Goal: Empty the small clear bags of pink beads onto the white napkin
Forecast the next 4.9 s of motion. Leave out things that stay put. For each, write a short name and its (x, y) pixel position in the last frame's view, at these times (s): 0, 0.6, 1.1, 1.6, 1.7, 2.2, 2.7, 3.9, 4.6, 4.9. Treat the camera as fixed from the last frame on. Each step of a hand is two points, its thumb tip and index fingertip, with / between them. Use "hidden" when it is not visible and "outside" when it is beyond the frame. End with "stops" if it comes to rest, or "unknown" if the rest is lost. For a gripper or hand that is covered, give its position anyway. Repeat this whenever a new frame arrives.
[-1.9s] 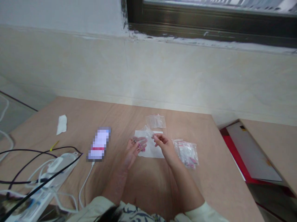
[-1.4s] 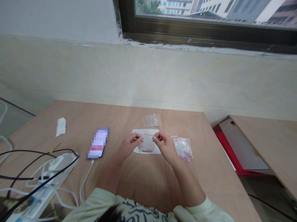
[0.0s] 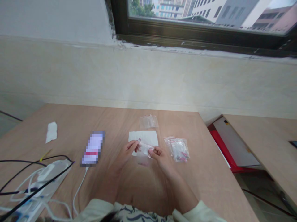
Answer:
small clear zip bag: (144, 154) (180, 150) (181, 148) stops
small clear zip bag: hidden hidden (150, 122) (150, 122) (150, 122) (151, 138) (143, 145) (130, 143) stops
left hand: (137, 142)/(139, 147) (126, 142)/(128, 145) (128, 141)/(132, 144) (130, 141)/(133, 145) (130, 141)/(133, 145) (135, 144)/(138, 142) (141, 154)/(137, 157) (130, 148)/(129, 138) (131, 146)/(131, 137) (132, 146)/(131, 138)
right hand: (151, 149)/(150, 151) (187, 141)/(191, 139) (157, 127)/(155, 127) (155, 127)/(154, 128) (157, 127)/(155, 128) (162, 140)/(160, 142) (147, 151)/(148, 152) (140, 139)/(141, 139) (141, 140)/(139, 138) (137, 141)/(137, 139)

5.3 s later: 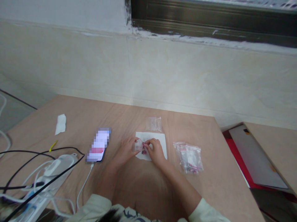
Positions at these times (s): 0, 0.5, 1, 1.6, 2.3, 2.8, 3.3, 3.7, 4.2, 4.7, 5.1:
small clear zip bag: (138, 145) (138, 145) (138, 145) (140, 147) (138, 146) (137, 147) (136, 146) (136, 146) (138, 145) (150, 155) (152, 155)
left hand: (139, 150)/(140, 140) (138, 150)/(139, 141) (138, 151)/(139, 141) (140, 152)/(141, 142) (138, 152)/(139, 142) (137, 152)/(138, 142) (135, 151)/(136, 141) (135, 151)/(135, 141) (140, 148)/(139, 139) (144, 149)/(145, 150) (148, 152)/(148, 154)
right hand: (146, 145)/(145, 145) (146, 153)/(145, 152) (146, 151)/(147, 151) (147, 146)/(147, 146) (145, 153)/(145, 152) (146, 155)/(144, 155) (144, 144)/(141, 142) (145, 145)/(143, 144) (140, 146)/(140, 144) (158, 152)/(158, 150) (160, 151)/(159, 154)

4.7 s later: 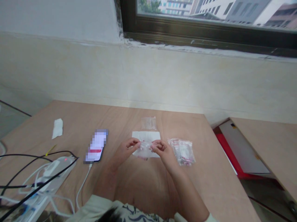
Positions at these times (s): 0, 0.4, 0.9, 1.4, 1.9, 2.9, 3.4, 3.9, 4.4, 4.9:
small clear zip bag: (145, 150) (147, 150) (150, 152) (182, 150) stops
small clear zip bag: (148, 123) (148, 123) (148, 123) (148, 123) (148, 122) (150, 148) (146, 149) (146, 152) (143, 150) (136, 148)
left hand: (140, 144)/(140, 146) (143, 146)/(143, 149) (147, 148)/(146, 151) (141, 143)/(142, 145) (137, 143)/(137, 145) (145, 150)/(144, 153) (146, 153)/(142, 158) (146, 154)/(145, 159) (142, 152)/(146, 146) (141, 159)/(141, 141)
right hand: (152, 146)/(153, 145) (153, 145)/(153, 148) (154, 147)/(155, 150) (181, 146)/(180, 150) (154, 131)/(153, 124) (160, 147)/(159, 147) (150, 151)/(151, 157) (149, 150)/(149, 155) (148, 153)/(148, 156) (144, 144)/(145, 148)

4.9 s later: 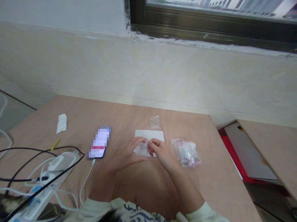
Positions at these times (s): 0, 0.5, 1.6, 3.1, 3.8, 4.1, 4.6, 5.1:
small clear zip bag: (142, 149) (138, 143) (137, 143) (138, 143) (137, 143) (137, 143) (136, 142) (135, 141)
left hand: (145, 159)/(145, 141) (139, 149)/(141, 139) (139, 148)/(140, 140) (138, 148)/(139, 140) (137, 147)/(138, 139) (137, 146)/(137, 138) (137, 146)/(137, 138) (135, 146)/(135, 137)
right hand: (149, 144)/(149, 148) (149, 139)/(148, 142) (148, 146)/(146, 147) (145, 146)/(144, 146) (146, 144)/(144, 144) (144, 144)/(142, 142) (146, 145)/(143, 144) (146, 145)/(145, 143)

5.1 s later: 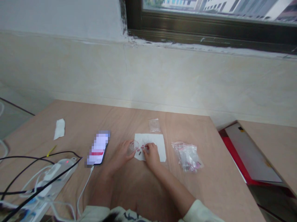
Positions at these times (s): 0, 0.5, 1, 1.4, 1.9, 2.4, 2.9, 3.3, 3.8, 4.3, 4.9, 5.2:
small clear zip bag: (134, 146) (135, 145) (133, 144) (135, 145) (138, 151) (141, 154) (149, 157) (150, 166) (152, 164) (154, 165) (188, 156) (192, 159)
left hand: (135, 151)/(134, 142) (136, 149)/(135, 139) (135, 149)/(134, 139) (136, 150)/(135, 140) (140, 156)/(140, 144) (146, 161)/(143, 147) (144, 157)/(144, 159) (147, 162)/(146, 168) (152, 163)/(149, 171) (150, 160)/(148, 167) (143, 153)/(144, 157) (139, 152)/(139, 156)
right hand: (146, 150)/(145, 147) (144, 149)/(142, 148) (146, 149)/(144, 149) (151, 146)/(150, 146) (147, 149)/(146, 149) (146, 159)/(146, 159) (156, 157)/(157, 156) (157, 161)/(158, 163) (155, 162)/(156, 165) (160, 158)/(161, 164) (194, 153)/(198, 155) (184, 144)/(188, 140)

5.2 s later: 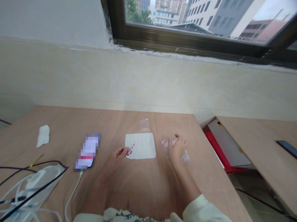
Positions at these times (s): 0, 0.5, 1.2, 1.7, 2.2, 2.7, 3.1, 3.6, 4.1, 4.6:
small clear zip bag: (145, 125) (144, 124) (138, 158) (139, 162) (132, 160) (121, 151) (121, 151) (123, 151) (120, 151) (121, 152)
left hand: (129, 149)/(129, 153) (128, 148)/(129, 151) (140, 158)/(135, 161) (134, 161)/(134, 161) (133, 171)/(136, 152) (123, 157)/(122, 145) (125, 155)/(123, 144) stops
right hand: (170, 139)/(174, 135) (147, 129)/(145, 129) (143, 156)/(145, 157) (146, 162)/(146, 166) (139, 154)/(139, 160) (136, 145)/(133, 145) (130, 146)/(129, 145) (129, 147)/(128, 147) (131, 150)/(130, 150) (130, 149)/(130, 148)

